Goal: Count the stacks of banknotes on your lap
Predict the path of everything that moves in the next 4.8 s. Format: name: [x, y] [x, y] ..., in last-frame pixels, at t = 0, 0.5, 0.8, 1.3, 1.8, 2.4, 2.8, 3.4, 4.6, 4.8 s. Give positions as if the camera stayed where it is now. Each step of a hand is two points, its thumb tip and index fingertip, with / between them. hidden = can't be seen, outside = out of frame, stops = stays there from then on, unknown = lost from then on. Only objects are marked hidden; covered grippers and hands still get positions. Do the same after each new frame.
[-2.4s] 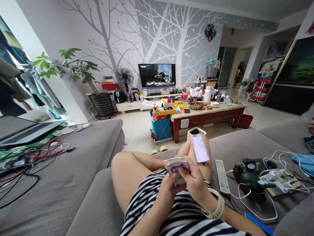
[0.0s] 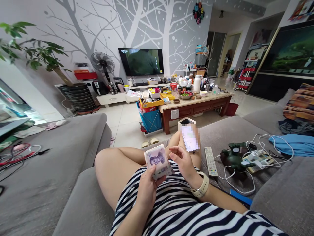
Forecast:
stack of purple banknotes: [158, 163] [158, 164] [158, 165] [156, 167] [157, 166] [158, 172] stops
right hand: [169, 154]/[169, 151] [165, 158]/[170, 162] [165, 159]/[170, 164] [165, 164]/[164, 167] [165, 158]/[169, 161] [165, 162]/[165, 167] [166, 161]/[166, 166] [167, 157]/[169, 159] [167, 160]/[168, 166] [168, 159]/[168, 170]

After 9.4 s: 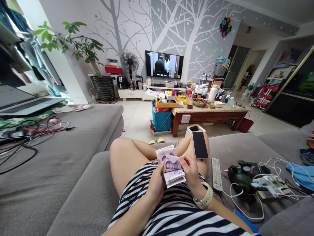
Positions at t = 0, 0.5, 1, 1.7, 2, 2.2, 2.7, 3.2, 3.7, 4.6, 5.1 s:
right hand: [180, 158]/[180, 166] [179, 158]/[178, 164] [180, 158]/[178, 165] [178, 158]/[180, 161] [179, 157]/[181, 164] [179, 158]/[180, 165] [179, 159]/[178, 165] [181, 158]/[178, 167] [179, 158]/[181, 163] [191, 155]/[186, 159] [196, 153]/[199, 151]

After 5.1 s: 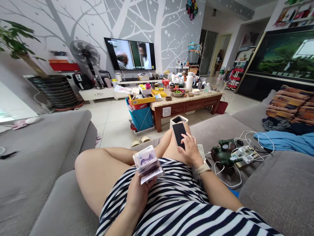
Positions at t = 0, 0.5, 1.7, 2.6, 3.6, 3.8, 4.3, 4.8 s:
stack of purple banknotes: [148, 165] [148, 165] [150, 172] [149, 167] stops
right hand: [178, 147]/[181, 144] [182, 144]/[183, 143] [153, 169]/[159, 170] [153, 160]/[160, 163] [153, 162]/[158, 166] [153, 162]/[157, 165] [153, 164]/[152, 165] [153, 164]/[152, 168]

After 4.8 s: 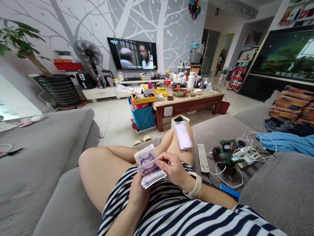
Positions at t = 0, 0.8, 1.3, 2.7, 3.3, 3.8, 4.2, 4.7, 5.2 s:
right hand: [156, 162]/[154, 166] [156, 161]/[155, 168] [155, 163]/[160, 169] [156, 159]/[158, 165] [156, 162]/[155, 167] [156, 162]/[156, 168] [155, 161]/[160, 167] [158, 157]/[163, 163] [158, 158]/[157, 161]

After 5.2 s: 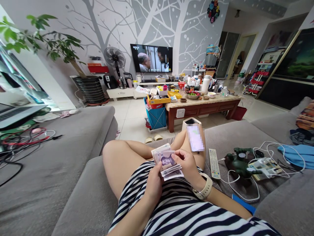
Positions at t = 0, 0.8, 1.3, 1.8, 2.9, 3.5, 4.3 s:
left hand: [164, 161]/[170, 162] [166, 165]/[166, 163] [166, 164]/[166, 165] [166, 163]/[165, 166] [162, 160]/[166, 160] [166, 162]/[168, 160] [165, 164]/[168, 166]
right hand: [172, 155]/[171, 158] [171, 158]/[170, 160] [171, 157]/[170, 161] [171, 157]/[170, 161] [172, 156]/[172, 165] [170, 155]/[176, 161] [170, 159]/[170, 163]

